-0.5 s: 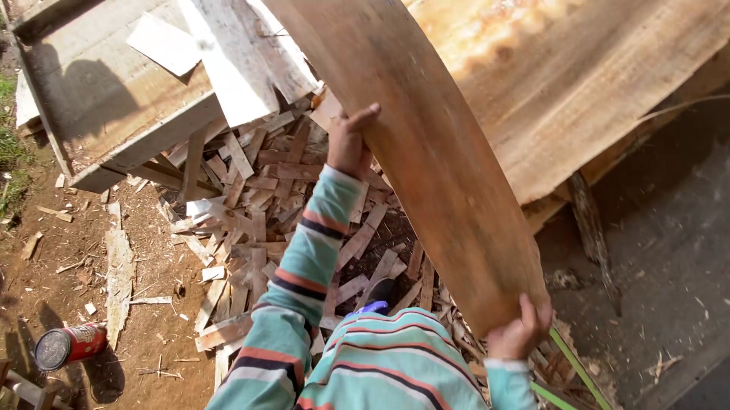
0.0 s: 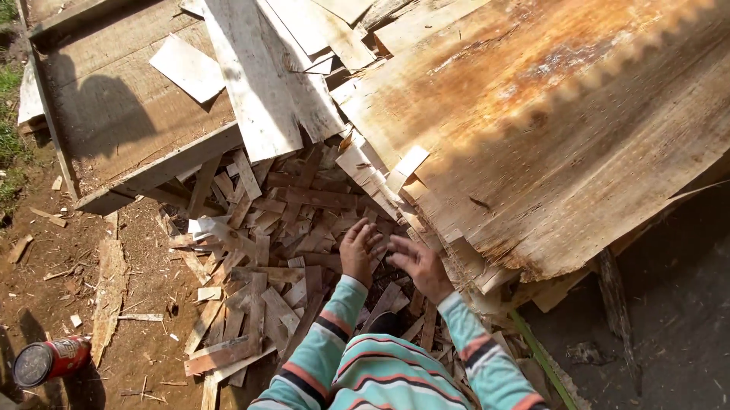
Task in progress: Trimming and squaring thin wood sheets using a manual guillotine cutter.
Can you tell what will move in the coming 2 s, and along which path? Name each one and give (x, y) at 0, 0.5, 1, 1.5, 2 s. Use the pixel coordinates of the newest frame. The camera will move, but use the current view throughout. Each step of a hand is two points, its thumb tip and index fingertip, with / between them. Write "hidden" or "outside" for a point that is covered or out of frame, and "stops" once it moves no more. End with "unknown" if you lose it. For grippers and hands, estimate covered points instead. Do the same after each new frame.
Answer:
wide orange-stained veneer sheet with ragged corner: (553, 114) (536, 104) (579, 107) (555, 137) (594, 171)
left hand: (364, 223)/(366, 214) (441, 212)/(438, 214) (470, 241)/(471, 251) (412, 259)/(417, 265) (444, 276)/(453, 281)
right hand: (399, 252)/(396, 233) (496, 329)/(497, 318) (560, 295)/(552, 283) (579, 328)/(577, 326) (678, 336)/(671, 353)

